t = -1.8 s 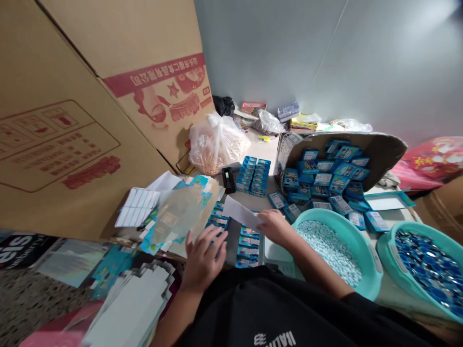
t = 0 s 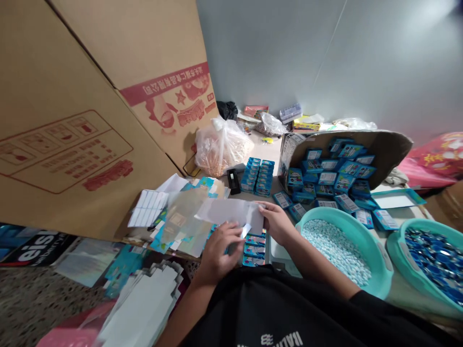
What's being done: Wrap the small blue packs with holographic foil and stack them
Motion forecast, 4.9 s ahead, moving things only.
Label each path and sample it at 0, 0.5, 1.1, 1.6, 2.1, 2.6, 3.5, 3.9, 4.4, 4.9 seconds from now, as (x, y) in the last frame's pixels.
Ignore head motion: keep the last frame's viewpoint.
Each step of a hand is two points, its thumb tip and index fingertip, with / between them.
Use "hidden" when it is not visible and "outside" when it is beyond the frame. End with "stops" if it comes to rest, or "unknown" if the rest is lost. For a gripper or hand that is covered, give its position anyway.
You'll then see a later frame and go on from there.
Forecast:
white backing paper strip: (231, 213) (256, 212) (258, 200) stops
row of small blue packs: (215, 231) (215, 231) (215, 231) (215, 231) (215, 231) (215, 231) (219, 228) (222, 229) (233, 233) hidden
left hand: (237, 238)/(239, 236) (209, 242)/(207, 239) (216, 244)/(216, 241) (213, 245)/(217, 248) (214, 245)/(215, 245) (209, 244)/(210, 244) (221, 256)/(207, 236) (222, 256)/(206, 237) (219, 244)/(222, 239) unknown
right hand: (257, 207)/(251, 203) (267, 221)/(267, 209) (225, 248)/(225, 246) (227, 251)/(226, 253) (226, 251)/(226, 252) (225, 250)/(223, 250) (229, 249)/(231, 247) (232, 239)/(237, 241) (260, 227)/(259, 233) (262, 218)/(253, 226)

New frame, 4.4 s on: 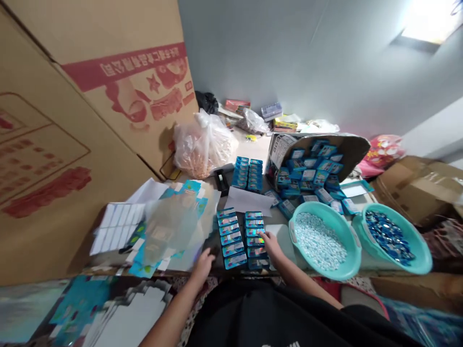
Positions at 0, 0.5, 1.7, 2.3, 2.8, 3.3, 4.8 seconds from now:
clear plastic wrapping sleeve: hidden hidden (236, 228) (250, 243) (275, 239) (282, 224) (270, 221)
right hand: (261, 229)/(259, 234) (261, 219)/(252, 228) (252, 247)/(253, 224) (285, 236)/(274, 233) (305, 213)/(306, 232) (284, 217)/(294, 223) (260, 210)/(242, 192)

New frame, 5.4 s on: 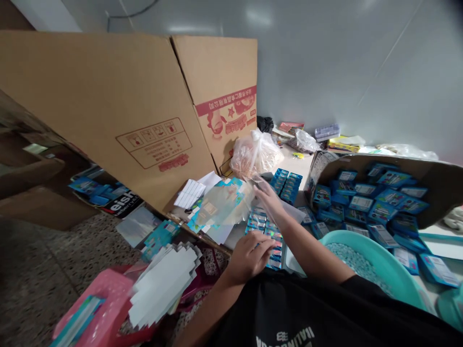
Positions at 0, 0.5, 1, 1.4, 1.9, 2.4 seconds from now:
row of small blue packs: (274, 244) (274, 244) (274, 244) (274, 245) (273, 243) (274, 268)
clear plastic wrapping sleeve: (262, 202) (247, 211) (234, 209) (224, 200) (234, 205) (236, 204)
left hand: (271, 248)/(277, 244) (247, 221)/(251, 203) (227, 206)/(230, 207) (214, 201)/(216, 200) (217, 208)/(221, 206) (221, 208)/(226, 206)
right hand: (258, 183)/(251, 176) (244, 229)/(238, 207) (276, 213)/(269, 210) (267, 281)/(277, 262) (261, 262)/(277, 255) (267, 301)/(286, 283)

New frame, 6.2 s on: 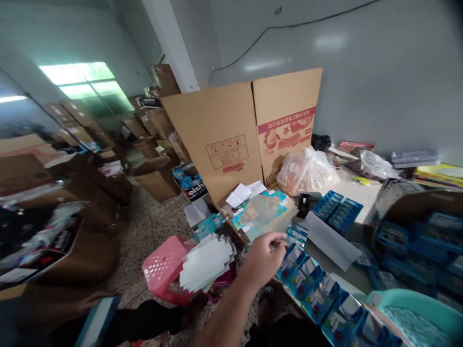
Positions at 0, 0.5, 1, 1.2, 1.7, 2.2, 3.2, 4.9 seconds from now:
row of small blue packs: hidden hidden (326, 296) (335, 291) (338, 286) (339, 283) (349, 285) (276, 272)
clear plastic wrapping sleeve: (275, 253) (274, 251) (288, 236) (284, 215) (291, 206) (292, 210) (302, 201) (283, 195)
left hand: (281, 241)/(284, 233) (290, 239)/(291, 240) (296, 231)/(299, 234) (290, 228)/(298, 227) (288, 230)/(299, 225) (289, 223)/(296, 221) (304, 230)/(317, 223) (259, 227)/(273, 231)

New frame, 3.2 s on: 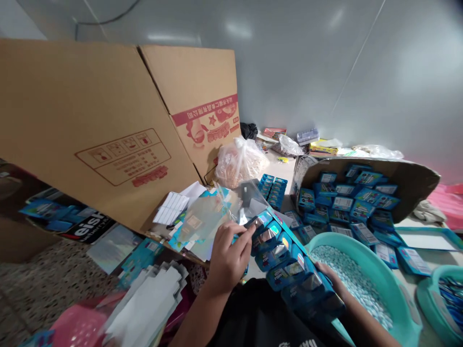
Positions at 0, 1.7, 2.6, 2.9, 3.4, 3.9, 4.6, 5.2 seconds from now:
row of small blue packs: (293, 266) (227, 303) (240, 283) (247, 268) (242, 260) (241, 253) (244, 251) (244, 247)
clear plastic wrapping sleeve: (239, 204) (217, 203) (230, 196) (238, 201) (236, 213) (237, 215) (238, 215) (235, 212)
left hand: (247, 236)/(257, 225) (193, 258)/(214, 251) unknown
right hand: (314, 261)/(307, 270) (254, 281)/(244, 265) (253, 225)/(248, 216) (251, 214)/(251, 213) (246, 217)/(246, 223) (247, 219)/(248, 226) (249, 222)/(248, 222) (246, 213)/(249, 219)

